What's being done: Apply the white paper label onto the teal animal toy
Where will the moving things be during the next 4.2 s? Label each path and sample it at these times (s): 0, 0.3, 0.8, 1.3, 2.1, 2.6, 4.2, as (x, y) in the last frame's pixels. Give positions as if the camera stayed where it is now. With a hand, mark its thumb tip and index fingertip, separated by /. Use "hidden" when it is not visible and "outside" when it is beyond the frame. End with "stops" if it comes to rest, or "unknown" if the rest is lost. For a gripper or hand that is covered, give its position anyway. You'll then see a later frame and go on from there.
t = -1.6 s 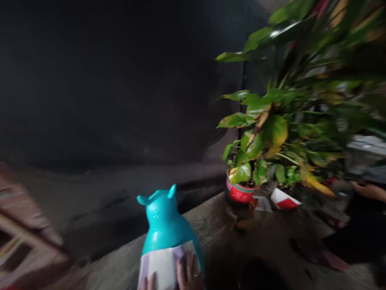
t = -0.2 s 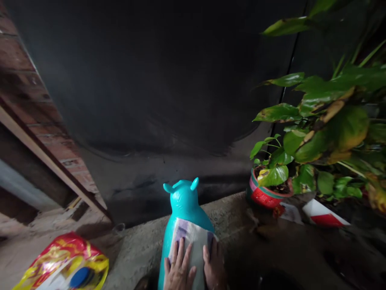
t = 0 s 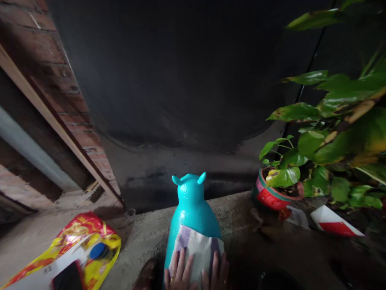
white cloth-like sheet with purple stripes: (197, 254) (195, 247) (192, 236) (192, 252) (189, 223) (191, 254) (186, 235)
left hand: (193, 280)/(191, 256) (190, 257)/(188, 239) (185, 248)/(183, 233) (184, 270)/(182, 250) (180, 229)/(177, 218) (183, 270)/(180, 254) (178, 239)/(174, 232)
right hand: (206, 267)/(211, 251) (202, 242)/(206, 228) (198, 243)/(202, 228) (193, 270)/(196, 246) (185, 229)/(189, 214) (189, 272)/(189, 256) (187, 247)/(183, 232)

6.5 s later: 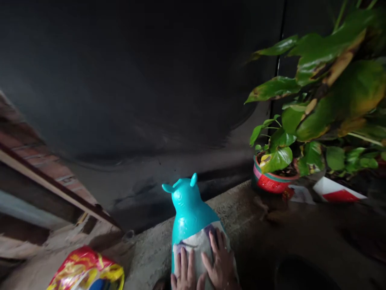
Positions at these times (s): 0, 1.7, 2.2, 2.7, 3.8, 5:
white cloth-like sheet with purple stripes: (199, 251) (200, 238) (205, 253) (197, 243) (195, 254) (196, 259)
right hand: (206, 252)/(210, 233) (202, 227)/(205, 212) (213, 265)/(222, 252) (202, 242)/(208, 225) (201, 264)/(198, 246) (199, 285)/(196, 266)

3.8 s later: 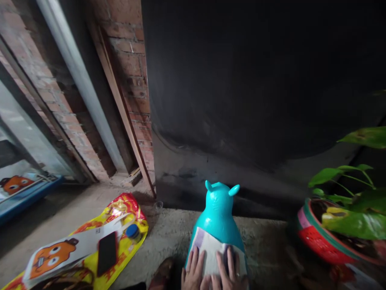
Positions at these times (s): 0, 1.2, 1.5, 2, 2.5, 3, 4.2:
white cloth-like sheet with purple stripes: (213, 255) (213, 260) (211, 242) (212, 232) (208, 266) (208, 236) (206, 250)
left hand: (206, 274)/(203, 251) (204, 270)/(201, 251) (203, 244)/(199, 233) (202, 234)/(197, 225) (201, 283)/(202, 268) (199, 235)/(195, 227) (196, 252)/(191, 243)
right hand: (217, 268)/(217, 250) (210, 286)/(211, 266) (209, 260)/(208, 242) (209, 244)/(207, 229) (210, 280)/(204, 272) (205, 248)/(201, 233) (201, 269)/(199, 249)

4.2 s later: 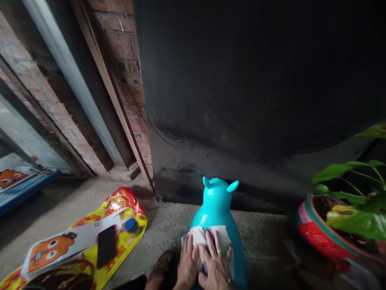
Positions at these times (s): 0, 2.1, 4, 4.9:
white cloth-like sheet with purple stripes: (204, 245) (209, 252) (214, 251) (210, 267)
right hand: (199, 265)/(197, 245) (216, 261)/(226, 247) (223, 257)/(233, 250) (212, 283)/(226, 270)

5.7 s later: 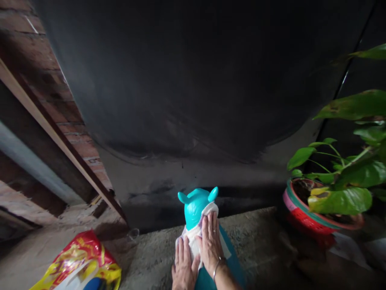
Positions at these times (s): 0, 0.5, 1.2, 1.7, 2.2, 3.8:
white cloth-like sheet with purple stripes: (198, 238) (202, 278) (201, 251) outside (209, 275) (205, 260)
right hand: (201, 234)/(203, 216) (208, 289)/(211, 271) (210, 246)/(217, 227) outside (214, 270)/(227, 252) (214, 249)/(223, 236)

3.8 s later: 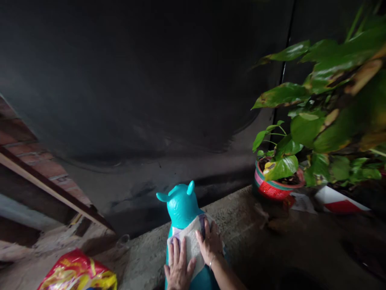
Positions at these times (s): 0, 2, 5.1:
white cloth-like sheet with purple stripes: (192, 243) (187, 278) (178, 245)
left hand: (189, 255)/(183, 240) outside/(180, 281) (186, 238)/(175, 233)
right hand: (199, 232)/(206, 220) outside/(179, 279) (168, 264)/(168, 249)

